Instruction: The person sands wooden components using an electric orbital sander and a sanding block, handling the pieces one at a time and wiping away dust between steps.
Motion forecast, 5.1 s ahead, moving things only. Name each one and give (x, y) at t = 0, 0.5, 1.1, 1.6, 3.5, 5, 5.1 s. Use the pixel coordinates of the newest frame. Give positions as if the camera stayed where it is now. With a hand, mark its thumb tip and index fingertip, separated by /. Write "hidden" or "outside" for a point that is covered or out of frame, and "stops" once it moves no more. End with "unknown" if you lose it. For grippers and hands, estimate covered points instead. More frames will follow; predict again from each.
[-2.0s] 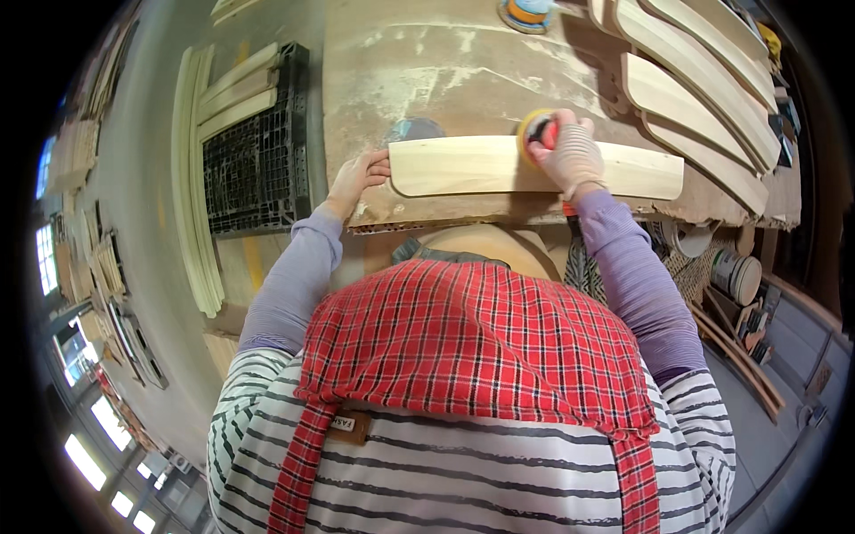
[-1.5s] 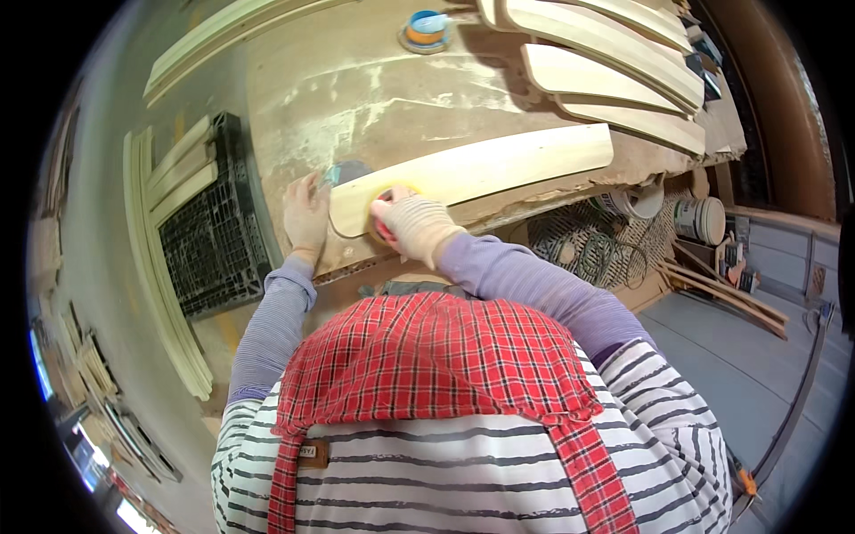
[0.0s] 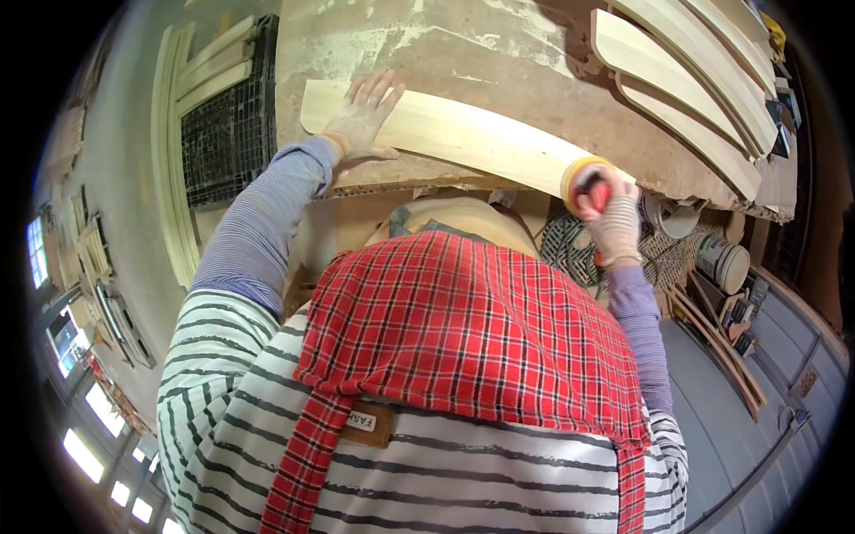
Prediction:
red and yellow orbital sander: (589, 188) (592, 192) (465, 114) (407, 144) (696, 193) (713, 184) (703, 182)
curved pale wooden plank: (474, 138) (471, 134) (446, 127) (461, 128) (498, 95) stops
worn grey sanding disc: hidden hidden hidden hidden (702, 179) (606, 37) (594, 37)
left hand: (394, 153)/(403, 84) (400, 152)/(410, 89) (324, 133)/(307, 107) (350, 135)/(353, 73) (694, 173)/(684, 128) (596, 59)/(589, 57) (581, 56)/(576, 56)
right hand: (585, 197)/(602, 167) (580, 198)/(597, 169) (465, 131)/(471, 112) (410, 160)/(405, 141) (726, 187)/(707, 166) (717, 190)/(720, 163) (709, 190)/(710, 160)

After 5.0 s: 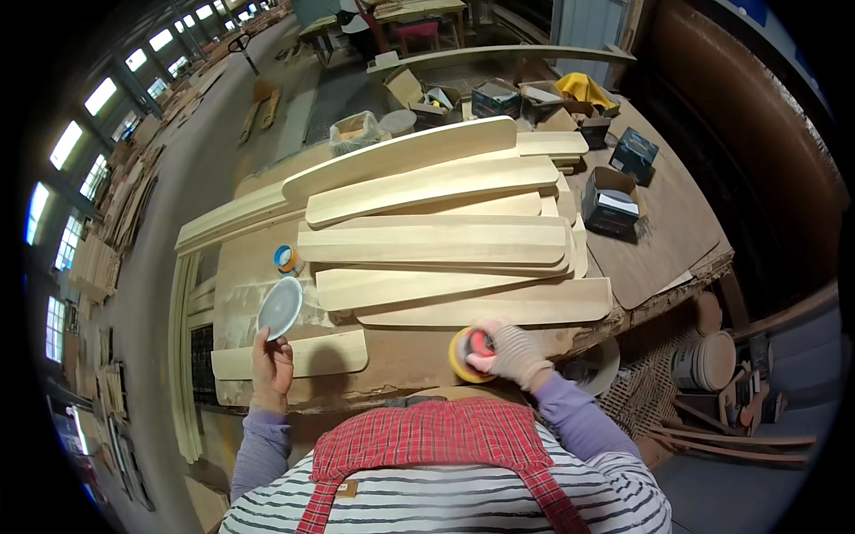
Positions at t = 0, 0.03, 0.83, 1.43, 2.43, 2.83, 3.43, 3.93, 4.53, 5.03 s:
red and yellow orbital sander: (474, 352) (463, 357) (305, 342) stops
worn grey sanding disc: (281, 308) (281, 310) (363, 338) (609, 385) hidden hidden hidden hidden hidden hidden
dark cardboard box of sandpaper: (496, 100) (496, 100) (496, 100) (496, 100) (496, 100) (493, 100) (495, 68) (495, 182) (485, 227) (490, 235)
left hand: (267, 329)/(273, 326) (266, 329)/(271, 328) (345, 349)/(352, 343) (484, 334)/(488, 321) (460, 232)/(461, 218) (468, 248)/(463, 226) (470, 250)/(462, 226) (496, 192)/(475, 154) (495, 225)/(496, 189) (460, 184)/(461, 179)
right hand: (472, 357)/(476, 326) (463, 362)/(464, 331) (371, 344)/(367, 330) (611, 385)/(625, 387) (526, 118)/(530, 106) (495, 118)/(499, 102) (511, 96)/(509, 89) (528, 226)/(517, 211) (507, 254)/(510, 195) (503, 238)/(474, 224)

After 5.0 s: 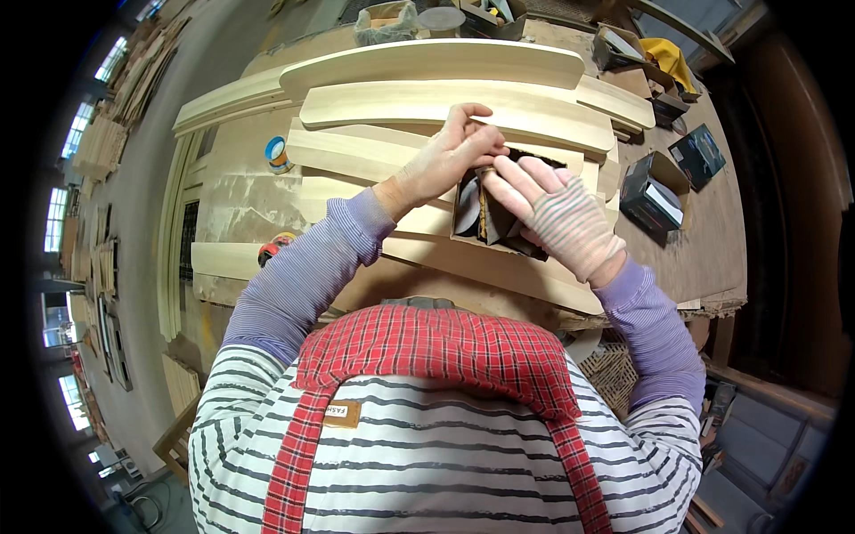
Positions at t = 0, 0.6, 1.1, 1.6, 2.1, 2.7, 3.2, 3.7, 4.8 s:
dark cardboard box of sandpaper: (508, 203) (509, 198) (516, 186) (529, 182) (525, 195) (521, 201) (519, 183) (438, 162) (196, 190)
left hand: (490, 125)/(494, 114) (468, 98)/(488, 103) (471, 101)/(489, 104) (521, 175)/(518, 152) (513, 192)/(518, 179) (502, 195)/(500, 180) (511, 177)/(505, 178) (443, 174)/(435, 163) (188, 211)/(185, 205)
right hand: (524, 208)/(493, 181) (521, 222)/(510, 205) (529, 215)/(508, 208) (535, 227)/(537, 212) (533, 236)/(532, 221) (536, 246)/(533, 228) (534, 233)/(527, 224) (479, 224)/(459, 210) (217, 211)/(213, 206)

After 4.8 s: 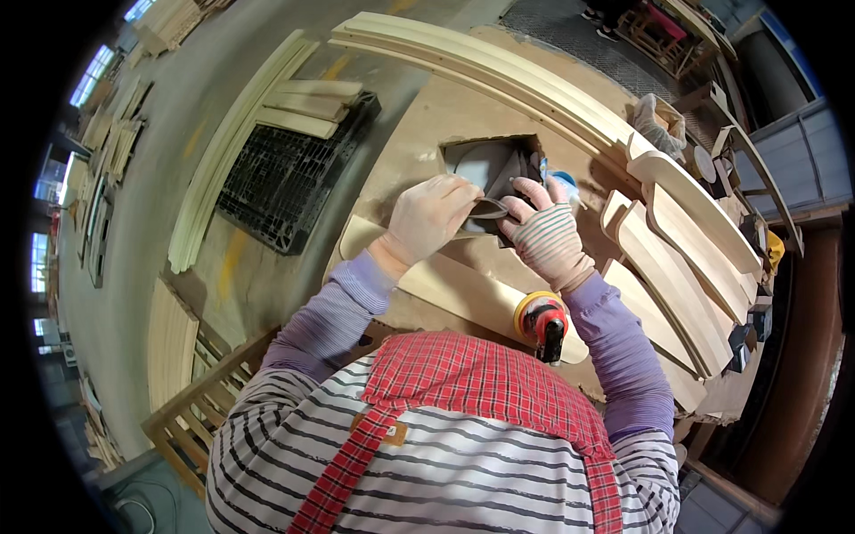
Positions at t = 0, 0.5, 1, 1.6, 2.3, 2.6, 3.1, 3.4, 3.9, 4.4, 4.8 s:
red and yellow orbital sander: (542, 319) (542, 319) (542, 319) (542, 319) (542, 319) (542, 319) (542, 319) (537, 315) (571, 339) (625, 379) (631, 382)
dark cardboard box of sandpaper: (494, 183) (500, 142) (508, 142) (513, 136) (501, 138) stops
light blue sanding disc: hidden hidden hidden (516, 133) (497, 74) (523, 180) (524, 281) (499, 308) (462, 347) (569, 337) (585, 346)
left hand: (470, 206)/(476, 197) (504, 139)/(501, 145) (529, 143)/(510, 148) (511, 122)/(511, 123) (472, 74)/(477, 67) (505, 209)/(514, 205) (499, 299)/(526, 282) (444, 385)/(464, 367) (439, 336)/(457, 327) (544, 319)/(570, 315) (566, 332)/(584, 325)
right hand: (513, 234)/(506, 222) (509, 178)/(506, 168) (517, 180)/(511, 160) (511, 176)/(509, 153) (509, 124)/(534, 95) (549, 176)/(555, 160) (548, 282)/(547, 260) (525, 331)/(544, 295) (581, 339)/(586, 314) (655, 384)/(642, 347) (657, 389)/(648, 353)

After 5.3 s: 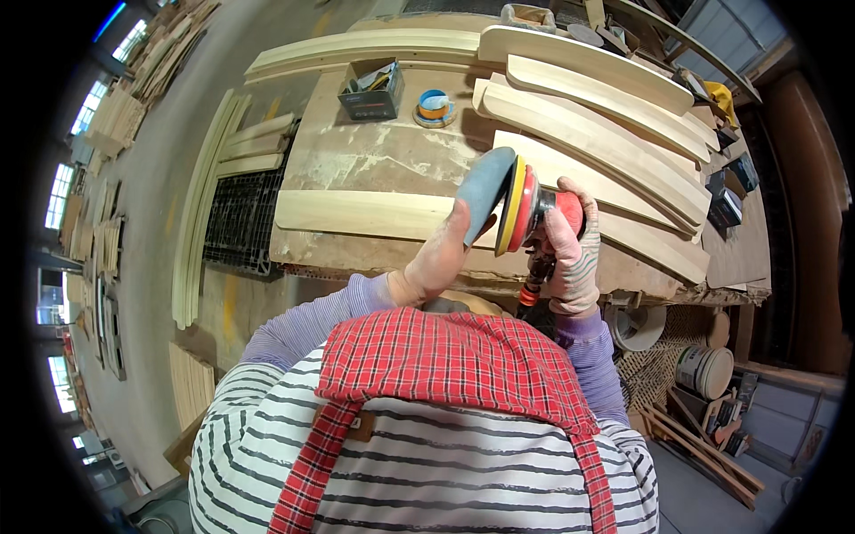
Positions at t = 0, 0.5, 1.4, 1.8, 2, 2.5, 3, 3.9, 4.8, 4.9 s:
red and yellow orbital sander: (532, 206) (532, 209) (533, 260) (423, 235) (509, 249) (458, 271) (516, 283) (416, 243) (508, 227) (488, 218)
curved pale wooden plank: (403, 215) (403, 215) (415, 247) (394, 249) (400, 249) (409, 251) (416, 249) (403, 243) (416, 245) (416, 245)
light blue sanding disc: (484, 191) (499, 202) hidden hidden hidden hidden hidden hidden hidden hidden
left hand: (462, 195)/(492, 186) (498, 240)/(500, 185) (389, 267)/(402, 215) (358, 267)/(374, 218) (358, 264)/(375, 216) (362, 265)/(377, 219) stops
right hand: (551, 213)/(565, 183) (545, 213)/(559, 182) (534, 250)/(564, 245) (409, 241)/(429, 233) (501, 246)/(529, 244) (450, 276)/(469, 269) (512, 282)/(536, 283) (404, 254)/(421, 242) (499, 234)/(528, 227) (481, 230)/(509, 220)

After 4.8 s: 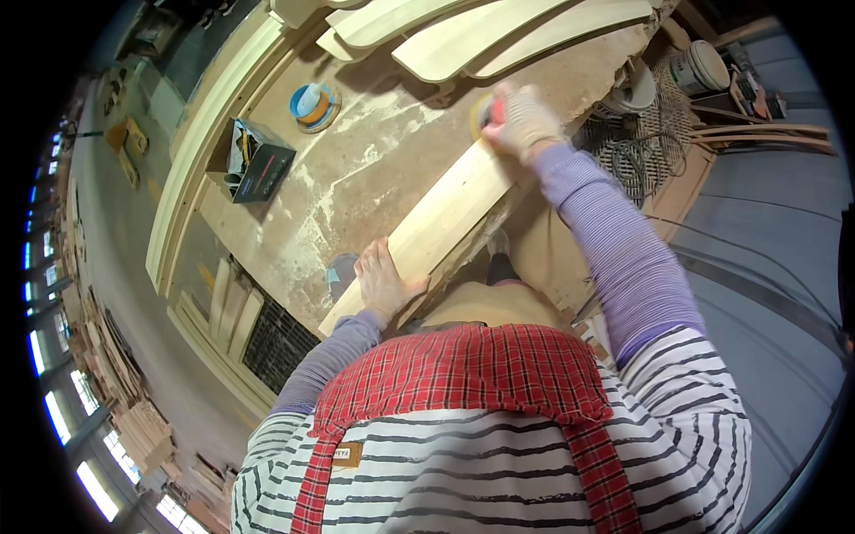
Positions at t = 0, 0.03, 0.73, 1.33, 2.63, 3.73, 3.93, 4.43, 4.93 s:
red and yellow orbital sander: (493, 117) (471, 130) (526, 115) (508, 121) (392, 233) (399, 293) (496, 167) (484, 168) (493, 134)
curved pale wooden plank: (441, 218) (441, 217) (444, 220) (424, 233) (415, 247) (432, 214) (428, 219) (425, 221) (421, 225)
left hand: (424, 279)/(385, 237) (423, 279)/(385, 238) (429, 277)/(389, 237) (347, 332)/(322, 318) (344, 320)/(340, 300) (333, 318)/(334, 306) stops
right hand: (495, 130)/(507, 99) (479, 144)/(487, 112) (521, 122)/(534, 97) (504, 125)/(517, 97) (392, 235)/(397, 210) (407, 299)/(404, 274) (488, 169)/(503, 149) (475, 178)/(488, 143) (481, 136)/(501, 101)

